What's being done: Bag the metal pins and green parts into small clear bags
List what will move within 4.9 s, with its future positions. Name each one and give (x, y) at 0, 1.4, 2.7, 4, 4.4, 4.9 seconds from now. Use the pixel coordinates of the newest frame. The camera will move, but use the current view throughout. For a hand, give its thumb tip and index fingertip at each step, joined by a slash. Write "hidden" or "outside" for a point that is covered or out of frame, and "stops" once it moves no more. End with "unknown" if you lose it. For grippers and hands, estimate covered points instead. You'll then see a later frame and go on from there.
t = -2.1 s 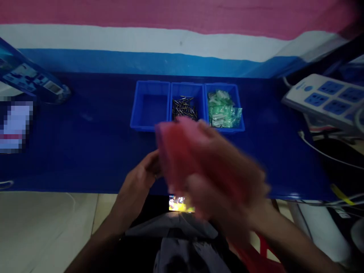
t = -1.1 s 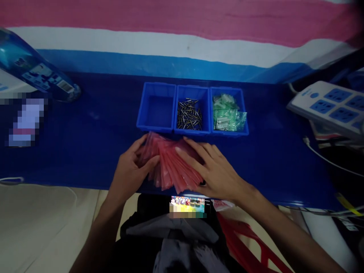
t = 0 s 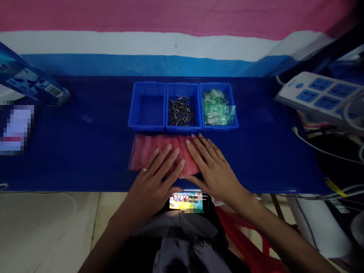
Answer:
stack of red plastic bags: (168, 155) (179, 153) (179, 152) stops
left hand: (180, 185)/(185, 161) (190, 169)/(197, 151) (169, 170)/(169, 150) (189, 167)/(192, 151) (145, 168)/(153, 153) (156, 167)/(157, 151)
right hand: (182, 178)/(188, 141) (210, 170)/(204, 149) (192, 169)/(188, 144) (196, 165)/(192, 143) (191, 169)/(187, 149) (185, 167)/(177, 154)

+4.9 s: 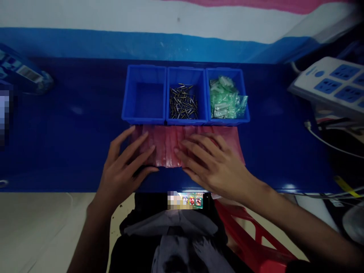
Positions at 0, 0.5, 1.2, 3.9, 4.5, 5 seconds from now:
bunch of metal pins: (184, 102) (181, 105) (188, 97) (181, 136) (181, 136) (182, 129)
left hand: (155, 166)/(157, 149) (177, 108)/(164, 99) (169, 127)/(174, 113) (171, 126)/(176, 111) (171, 126)/(177, 111) (170, 123)/(171, 113)
right hand: (188, 166)/(180, 152) (178, 108)/(181, 97) (186, 92)/(182, 95) (175, 119)/(178, 117) (190, 98)/(187, 91) (190, 130)/(180, 130)

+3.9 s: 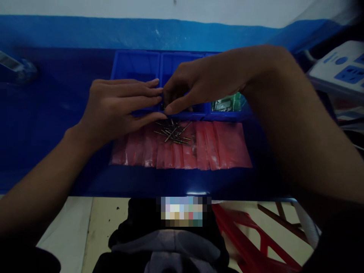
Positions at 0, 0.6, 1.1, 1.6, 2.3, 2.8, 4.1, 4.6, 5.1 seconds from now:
left hand: (162, 120)/(167, 100) (163, 119)/(168, 101) (162, 117)/(162, 103) (162, 119)/(165, 100) (162, 118)/(165, 100) (163, 116)/(165, 90) (162, 118)/(162, 102) stops
right hand: (168, 112)/(173, 111) (186, 87)/(182, 80) (184, 124)/(172, 124) (184, 77)/(173, 83) (176, 104)/(179, 109) (166, 114)/(179, 112) (176, 104)/(172, 111) unknown

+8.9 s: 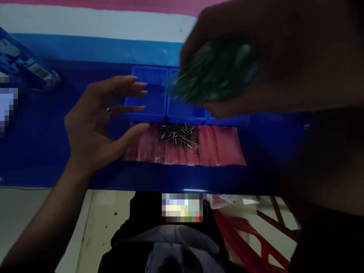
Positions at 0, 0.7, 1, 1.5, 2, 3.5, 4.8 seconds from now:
bunch of green parts bags: (213, 72) (161, 141) (174, 137) (187, 138) (185, 139) (189, 138) (183, 142)
left hand: (151, 125)/(138, 76) (134, 156)/(141, 133) (139, 156)/(150, 141) (195, 166)/(203, 145) (200, 161)/(213, 144) (150, 104)/(153, 107) (165, 161)/(167, 138)
right hand: (205, 94)/(190, 69) (174, 147)/(156, 144) (200, 148)/(188, 143) (221, 149)/(210, 136) (225, 159)/(220, 131) (204, 117)/(208, 105) (186, 151)/(179, 134)

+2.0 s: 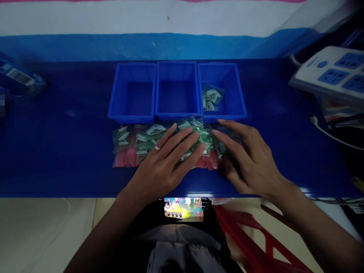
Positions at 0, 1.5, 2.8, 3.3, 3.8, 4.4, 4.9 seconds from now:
left hand: (194, 164)/(207, 147) (133, 106)/(137, 110) (157, 166)/(156, 141) (130, 154)/(126, 132) (124, 163)/(130, 146) (128, 145)/(134, 126) (125, 84)/(130, 71)
right hand: (222, 160)/(214, 132) (200, 115)/(203, 101) (178, 154)/(169, 136) (218, 144)/(212, 137) (241, 145)/(235, 141) (267, 35)/(251, 52) (266, 68)/(249, 64)

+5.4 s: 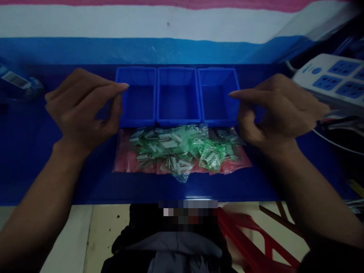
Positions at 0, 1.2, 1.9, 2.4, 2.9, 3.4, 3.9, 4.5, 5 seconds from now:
left hand: (122, 99)/(125, 88) (123, 118)/(129, 115) (136, 119)/(134, 120) (119, 114)/(121, 113) (127, 107)/(130, 104) (151, 123)/(161, 103) (156, 125)/(164, 113) (158, 126)/(164, 116) (156, 124)/(163, 112)

